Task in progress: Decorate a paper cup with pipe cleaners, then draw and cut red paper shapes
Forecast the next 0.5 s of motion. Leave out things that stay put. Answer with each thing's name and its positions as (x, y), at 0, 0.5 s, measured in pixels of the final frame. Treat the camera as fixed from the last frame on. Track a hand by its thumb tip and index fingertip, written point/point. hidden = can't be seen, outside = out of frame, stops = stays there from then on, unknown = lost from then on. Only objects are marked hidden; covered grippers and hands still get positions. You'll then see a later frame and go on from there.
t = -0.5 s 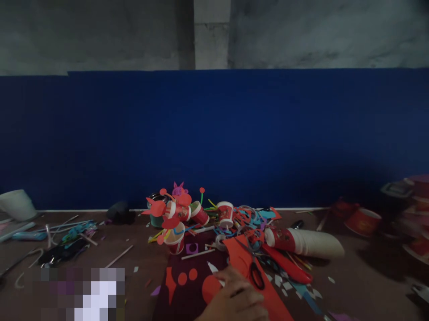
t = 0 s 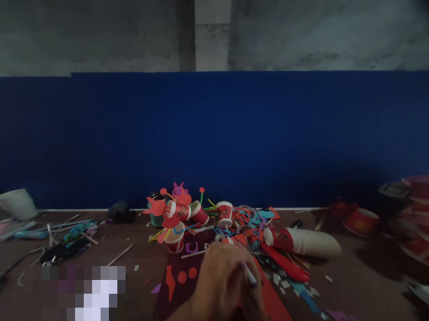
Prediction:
left hand: (233, 259)/(243, 252) (208, 294)/(213, 284)
right hand: (237, 253)/(232, 245) (231, 252)/(228, 259)

